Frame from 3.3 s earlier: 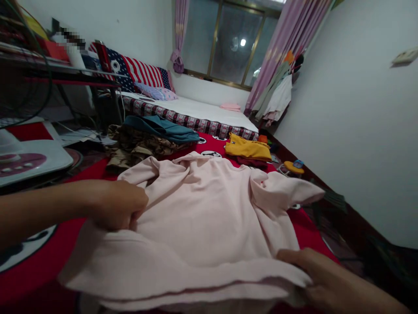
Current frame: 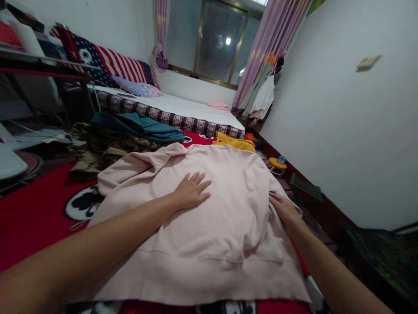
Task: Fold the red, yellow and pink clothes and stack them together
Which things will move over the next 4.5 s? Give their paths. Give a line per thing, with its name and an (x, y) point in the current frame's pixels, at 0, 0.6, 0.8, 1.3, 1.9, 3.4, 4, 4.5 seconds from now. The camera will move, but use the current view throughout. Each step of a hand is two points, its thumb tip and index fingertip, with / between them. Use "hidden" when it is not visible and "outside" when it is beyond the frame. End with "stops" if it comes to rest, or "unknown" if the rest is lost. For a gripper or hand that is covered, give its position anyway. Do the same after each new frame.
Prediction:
pale pink sweatshirt: (216, 214) (209, 214) (207, 215) (198, 207) (205, 206) (218, 219) (230, 213) (227, 209)
left hand: (210, 194)/(211, 182) (210, 194)/(211, 182) (211, 194)/(211, 182) (170, 161)/(168, 161) (156, 123)/(144, 115) (178, 222)/(171, 219) (218, 221)/(214, 225) (204, 181)/(200, 170)
right hand: (266, 195)/(261, 193) (220, 179)/(221, 166) (209, 181)/(212, 170) (211, 186)/(209, 181) (210, 187)/(206, 186) (213, 187)/(210, 175) (238, 169)/(238, 164) (242, 171)/(253, 164)

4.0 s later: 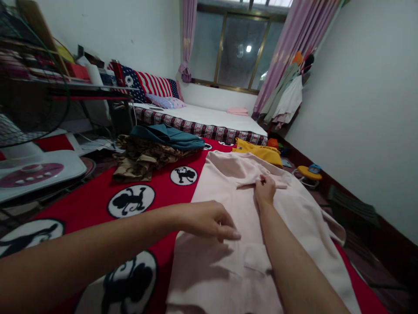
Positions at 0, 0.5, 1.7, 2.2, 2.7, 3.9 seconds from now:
pale pink sweatshirt: (251, 227) (248, 222) (241, 203) (237, 205) (236, 197) (237, 202)
left hand: (239, 235)/(234, 238) (223, 189)/(219, 178) (223, 190)/(218, 179) (225, 188)/(220, 178) (215, 175)/(219, 172) (209, 177)/(212, 170)
right hand: (260, 178)/(260, 173) (265, 180)/(278, 174) (211, 160)/(215, 166) (208, 152)/(213, 154) (218, 138)/(221, 138) (232, 149)/(233, 146)

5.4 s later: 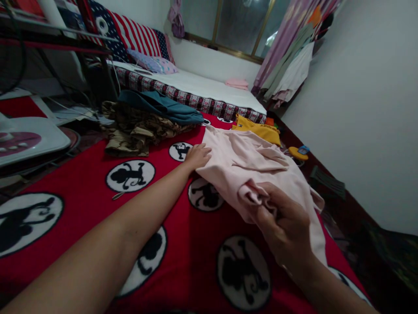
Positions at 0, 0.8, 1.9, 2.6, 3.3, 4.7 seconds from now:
pale pink sweatshirt: (255, 173) (244, 192) (248, 185) (253, 179) (247, 191) (248, 189)
left hand: (210, 155)/(211, 150) (229, 164)/(225, 154) (202, 135)/(207, 136) (216, 149)/(214, 144) (242, 162)/(239, 158) (239, 143)/(235, 150)
right hand: (250, 211)/(239, 201) (256, 169)/(253, 170) (253, 152)/(255, 160) (221, 205)/(215, 204) (250, 152)/(244, 156) (246, 155)/(250, 153)

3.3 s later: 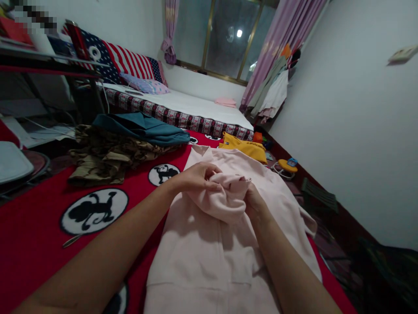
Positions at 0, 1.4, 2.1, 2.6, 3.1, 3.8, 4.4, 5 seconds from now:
pale pink sweatshirt: (232, 222) (232, 221) (240, 204) (239, 207) (244, 207) (237, 218) (229, 213) (228, 221)
left hand: (224, 189)/(222, 183) (220, 169)/(218, 174) (207, 168)/(204, 170) (205, 158)/(206, 152) (210, 149)/(213, 145) (209, 176)/(208, 166) (190, 170)/(188, 166) (188, 166)/(189, 165)
right hand: (234, 176)/(229, 179) (228, 180)/(234, 178) (203, 207)/(201, 203) (186, 221)/(185, 212) (186, 221)/(185, 211) (211, 193)/(208, 193) (228, 188)/(229, 181) (227, 187)/(224, 183)

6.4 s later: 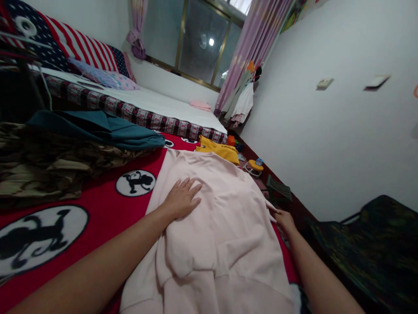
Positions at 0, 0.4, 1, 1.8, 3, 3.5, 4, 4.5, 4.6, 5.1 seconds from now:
pale pink sweatshirt: (216, 222) (209, 223) (203, 228) (198, 221) (198, 212) (196, 211) (191, 214) (195, 221) (195, 223) (191, 224)
left hand: (199, 199)/(201, 186) (187, 176)/(181, 159) (190, 183)/(189, 167) (191, 188)/(197, 180) (190, 183)/(197, 174) (178, 173)/(177, 171) (186, 174)/(189, 171) (190, 190)/(192, 193) (190, 187)/(192, 191) (174, 176)/(175, 179)
right hand: (276, 214)/(272, 211) (244, 158)/(240, 149) (247, 227)/(249, 215) (217, 200)/(215, 197) (217, 161)/(217, 155) (221, 162)/(222, 162) (202, 168)/(204, 160) (214, 205)/(216, 197) (223, 208)/(222, 207) (223, 228)/(225, 230)

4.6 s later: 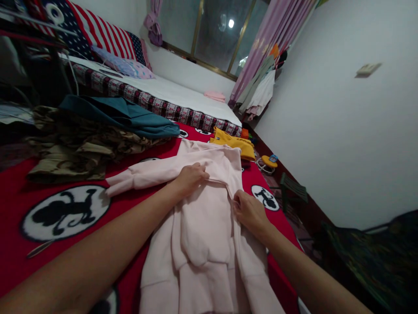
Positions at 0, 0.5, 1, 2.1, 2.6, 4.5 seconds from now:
pale pink sweatshirt: (208, 214) (203, 214) (204, 225) (207, 227) (199, 211) hidden
left hand: (204, 178)/(205, 182) (188, 166)/(189, 169) (221, 216)/(243, 216) (225, 223)/(227, 229) (176, 157)/(174, 150) (262, 227)/(249, 232)
right hand: (237, 202)/(235, 201) (238, 223)/(240, 225) (285, 302)/(255, 260) outside/(269, 300) (214, 191)/(212, 184) unknown

